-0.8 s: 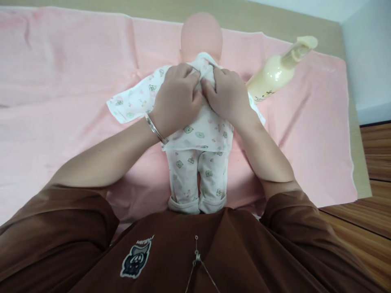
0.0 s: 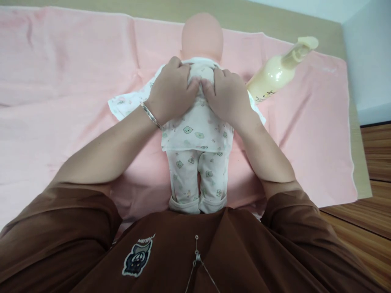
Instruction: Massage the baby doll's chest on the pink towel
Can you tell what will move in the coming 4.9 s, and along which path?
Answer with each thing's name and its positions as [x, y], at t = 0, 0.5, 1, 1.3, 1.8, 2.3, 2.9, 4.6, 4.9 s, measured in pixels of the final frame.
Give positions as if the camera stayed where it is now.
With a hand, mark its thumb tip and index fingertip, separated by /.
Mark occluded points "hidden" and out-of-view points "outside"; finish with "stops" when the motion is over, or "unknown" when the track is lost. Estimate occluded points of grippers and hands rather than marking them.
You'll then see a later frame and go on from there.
left hand: [197, 77]/[193, 85] [201, 84]/[199, 91] [195, 79]/[193, 80] [201, 84]/[203, 86] [201, 87]/[204, 90] [197, 77]/[191, 80] [193, 76]/[196, 71] [190, 67]/[188, 78] [203, 85]/[206, 81]
right hand: [206, 80]/[210, 84] [207, 76]/[212, 82] [206, 81]/[208, 83] [206, 84]/[207, 76] [208, 76]/[211, 75] [207, 91]/[206, 82] [204, 88]/[205, 80] [200, 94]/[200, 80] [208, 76]/[214, 73]

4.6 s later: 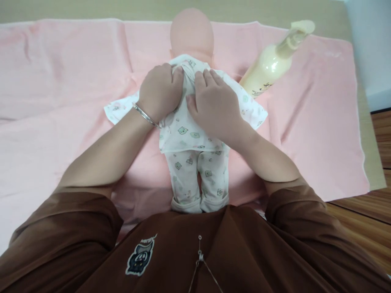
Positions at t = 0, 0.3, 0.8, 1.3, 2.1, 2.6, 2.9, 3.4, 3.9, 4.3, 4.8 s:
left hand: [181, 66]/[181, 77] [194, 83]/[198, 78] [193, 87]/[195, 68] [186, 71]/[184, 70] [183, 74]/[186, 79] [185, 75]/[182, 69] [185, 76]/[181, 73] [186, 85]/[188, 78] [187, 78]/[189, 73] [192, 87]/[196, 89] [198, 93]/[201, 84]
right hand: [191, 93]/[192, 78] [200, 73]/[207, 69] [204, 79]/[201, 62] [193, 99]/[196, 72] [190, 101]/[194, 72] [194, 76]/[207, 70] [193, 76]/[207, 74] [196, 76]/[208, 70] [194, 94]/[199, 78] [198, 84]/[206, 66] [201, 73]/[208, 76]

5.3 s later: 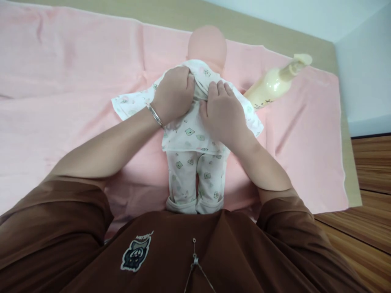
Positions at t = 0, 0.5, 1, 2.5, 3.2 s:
left hand: [196, 75]/[196, 87] [206, 80]/[199, 95] [204, 84]/[199, 83] [200, 86]/[196, 81] [195, 84]/[197, 70]
right hand: [205, 101]/[210, 86] [209, 92]/[216, 77] [207, 87]/[213, 88] [211, 89]/[216, 62] [210, 88]/[214, 51]

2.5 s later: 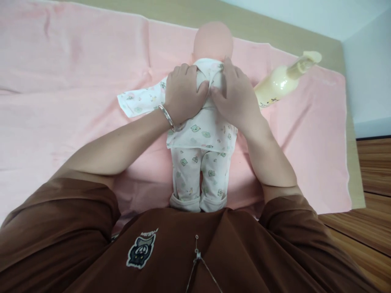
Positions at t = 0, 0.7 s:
left hand: [206, 84]/[202, 78] [201, 82]/[203, 67]
right hand: [217, 86]/[223, 59] [218, 85]/[223, 47]

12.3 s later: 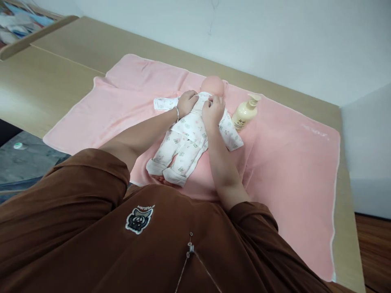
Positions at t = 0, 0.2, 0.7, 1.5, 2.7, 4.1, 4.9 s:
right hand: [211, 103]/[208, 100] [212, 103]/[208, 100] [216, 100]/[213, 100] [218, 109]/[215, 106] [217, 107]/[215, 105] [218, 109]/[216, 106] [199, 109]/[201, 97]

